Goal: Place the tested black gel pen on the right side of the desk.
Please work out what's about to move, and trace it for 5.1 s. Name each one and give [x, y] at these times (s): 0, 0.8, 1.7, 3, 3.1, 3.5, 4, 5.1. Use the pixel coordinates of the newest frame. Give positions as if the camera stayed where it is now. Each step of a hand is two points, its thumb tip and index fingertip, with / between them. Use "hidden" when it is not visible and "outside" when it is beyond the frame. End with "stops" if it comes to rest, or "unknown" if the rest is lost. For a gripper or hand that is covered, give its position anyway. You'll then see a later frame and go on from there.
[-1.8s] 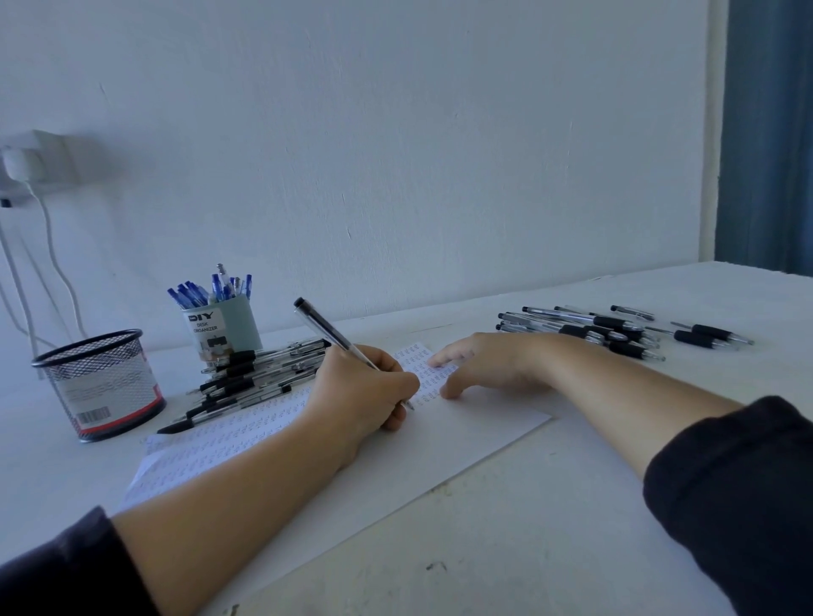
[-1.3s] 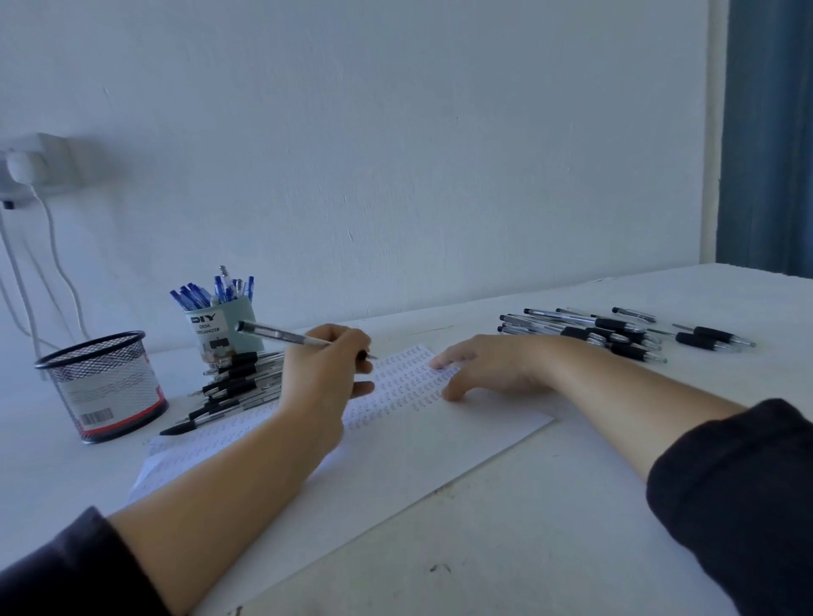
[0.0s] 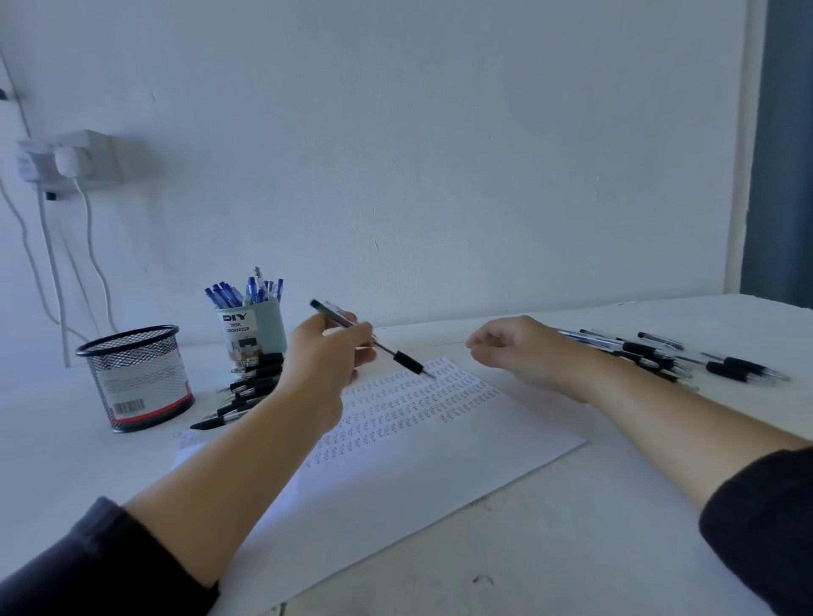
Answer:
black gel pen: [373, 340] [546, 352] [580, 356] hidden hidden hidden hidden hidden
black gel pen: hidden hidden hidden [339, 358] [333, 357] [357, 357] [325, 324] [373, 362]
left hand: [369, 328]/[364, 323] [337, 336]/[346, 337] [270, 332]/[294, 330] [408, 359]/[350, 363] [393, 356]/[347, 366] [357, 352]/[373, 324] [358, 300]/[388, 330] [420, 402]/[422, 399]
right hand: [468, 349]/[464, 352] [582, 346]/[571, 344] [456, 401]/[442, 374] [457, 412]/[445, 382] [457, 413]/[446, 383] [465, 413]/[449, 382] [473, 426]/[455, 376] [468, 424]/[450, 370]

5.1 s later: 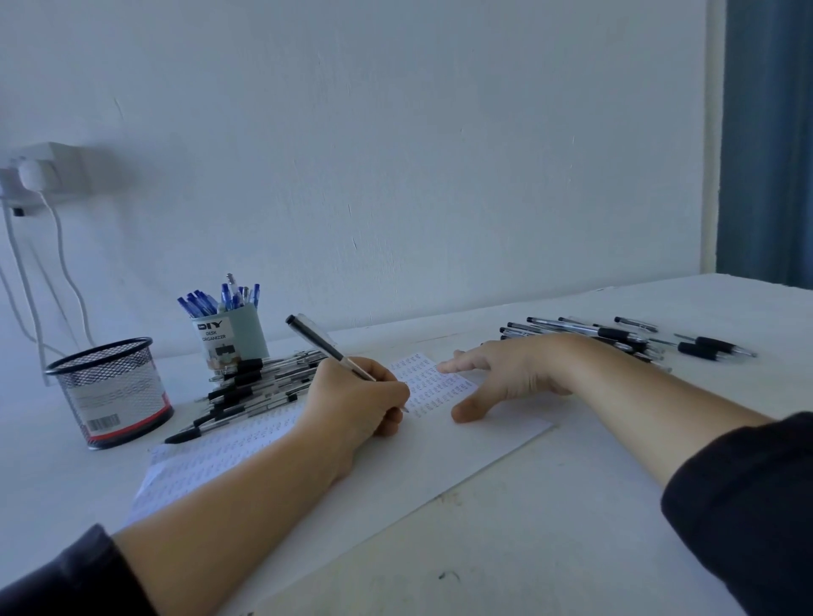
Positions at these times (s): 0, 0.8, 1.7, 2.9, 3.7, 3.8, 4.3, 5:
black gel pen: [347, 363] [352, 364] [353, 363] [328, 360] [303, 361] [302, 364] [352, 358] [567, 307]
left hand: [397, 400]/[397, 397] [400, 402]/[402, 399] [402, 403]/[403, 401] [387, 376]/[387, 379] [292, 332]/[311, 338] [296, 335]/[314, 341] [344, 347]/[316, 330] [365, 346]/[348, 333]
right hand: [446, 419]/[428, 366] [446, 422]/[432, 376] [448, 422]/[431, 375] [448, 421]/[433, 376] [447, 422]/[431, 376] [446, 422]/[430, 375] [433, 386]/[419, 350] [593, 312]/[587, 309]

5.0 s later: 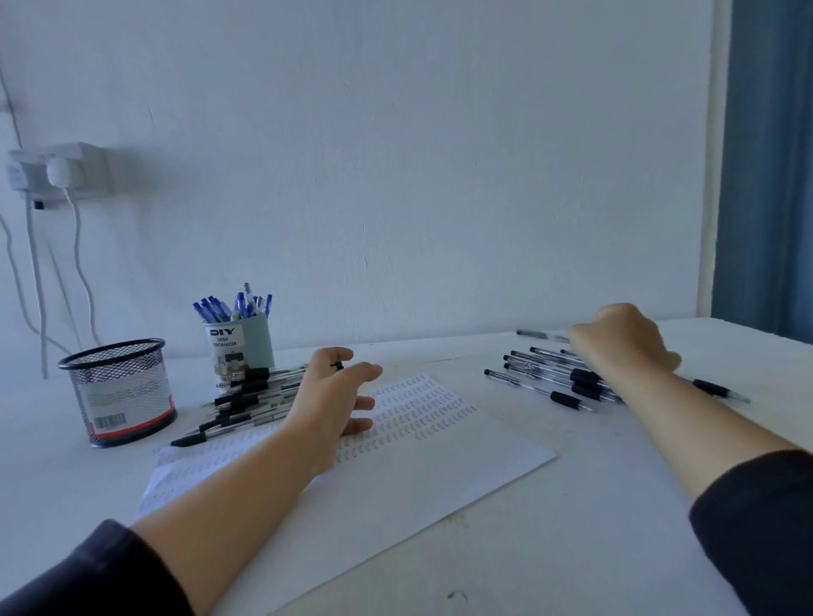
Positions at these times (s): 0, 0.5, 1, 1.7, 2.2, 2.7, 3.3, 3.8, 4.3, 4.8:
black gel pen: hidden hidden hidden hidden [271, 351] [303, 368] [341, 359] [371, 363] [368, 368] [373, 371]
left hand: [376, 364]/[359, 350] [345, 356]/[341, 342] [263, 403]/[286, 403] [270, 418]/[263, 411] [267, 351]/[271, 352] [362, 366]/[312, 387] [359, 324]/[366, 354] [416, 373]/[410, 391] [403, 404]/[404, 413] [403, 406]/[405, 417]
right hand: [596, 347]/[591, 344] [536, 350]/[542, 339] [426, 426]/[411, 400] [422, 426]/[412, 401] [422, 426]/[412, 402] [422, 425]/[413, 401] [427, 427]/[426, 394] stops

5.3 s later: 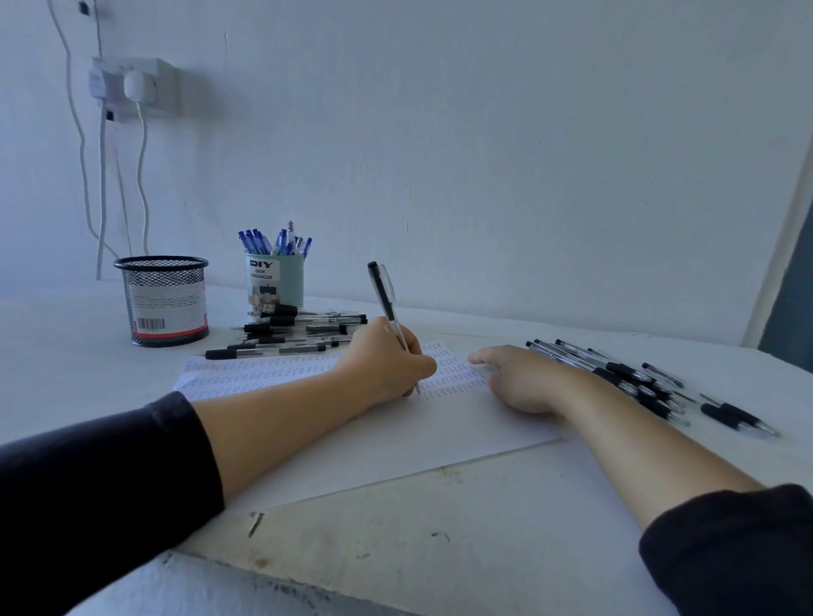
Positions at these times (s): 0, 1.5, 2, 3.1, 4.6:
black gel pen: [396, 326] [401, 329] [353, 295] [373, 323] hidden
left hand: [421, 365]/[419, 375] [423, 369]/[421, 382] [379, 311]/[387, 315] [367, 284]/[390, 311] [407, 331]/[414, 331]
right hand: [495, 374]/[463, 353] [499, 377]/[464, 377] [494, 376]/[464, 372] [487, 371]/[458, 361] [464, 352]/[475, 336]

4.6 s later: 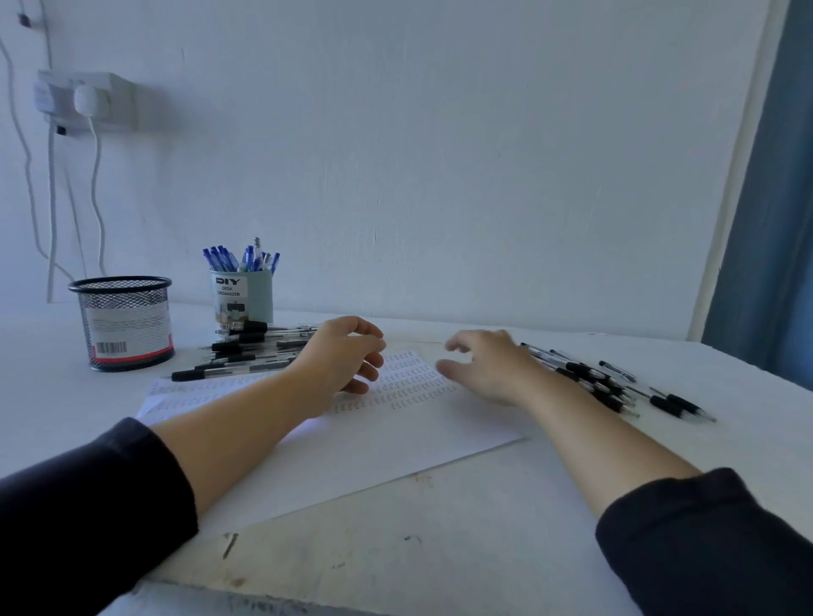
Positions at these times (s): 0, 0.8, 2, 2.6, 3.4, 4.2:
black gel pen: hidden hidden [303, 320] [319, 316] [341, 337] [350, 346]
left hand: [377, 342]/[384, 342] [251, 363]/[259, 363] [363, 323]/[305, 324] [328, 308]/[333, 275] [382, 362]/[375, 354] [382, 384]/[382, 378]
right hand: [433, 360]/[443, 344] [395, 396]/[403, 368] [397, 397]/[405, 371] [393, 425]/[409, 370] [401, 413]/[409, 366] [410, 406]/[419, 368]

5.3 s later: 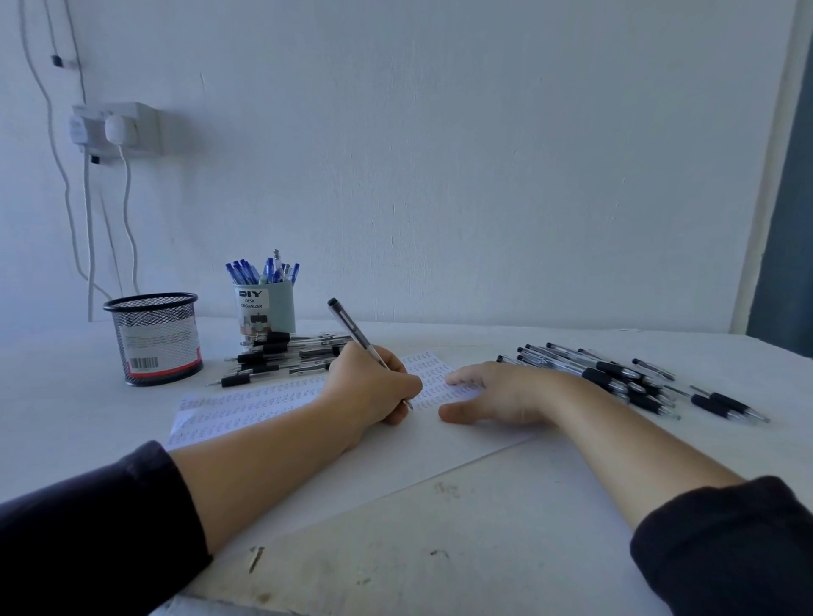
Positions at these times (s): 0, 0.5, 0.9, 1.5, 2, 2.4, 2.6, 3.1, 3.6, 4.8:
black gel pen: [371, 353] [373, 354] [374, 354] [369, 350] [331, 340] [340, 345] [338, 343] [402, 353] [524, 323] hidden
left hand: [405, 390]/[405, 387] [406, 391]/[407, 388] [408, 391]/[409, 390] [405, 386]/[405, 383] [345, 311]/[352, 324] [338, 322]/[353, 335] [341, 321]/[348, 336] [395, 340]/[376, 336] [395, 339]/[378, 326] [299, 317]/[308, 320]
right hand: [434, 410]/[442, 374] [434, 412]/[441, 373] [432, 412]/[441, 373] [433, 411]/[441, 373] [437, 411]/[443, 373] [434, 410]/[441, 374] [433, 412]/[440, 375] [429, 344]/[430, 339] [549, 321]/[544, 331] [385, 423]/[390, 383]

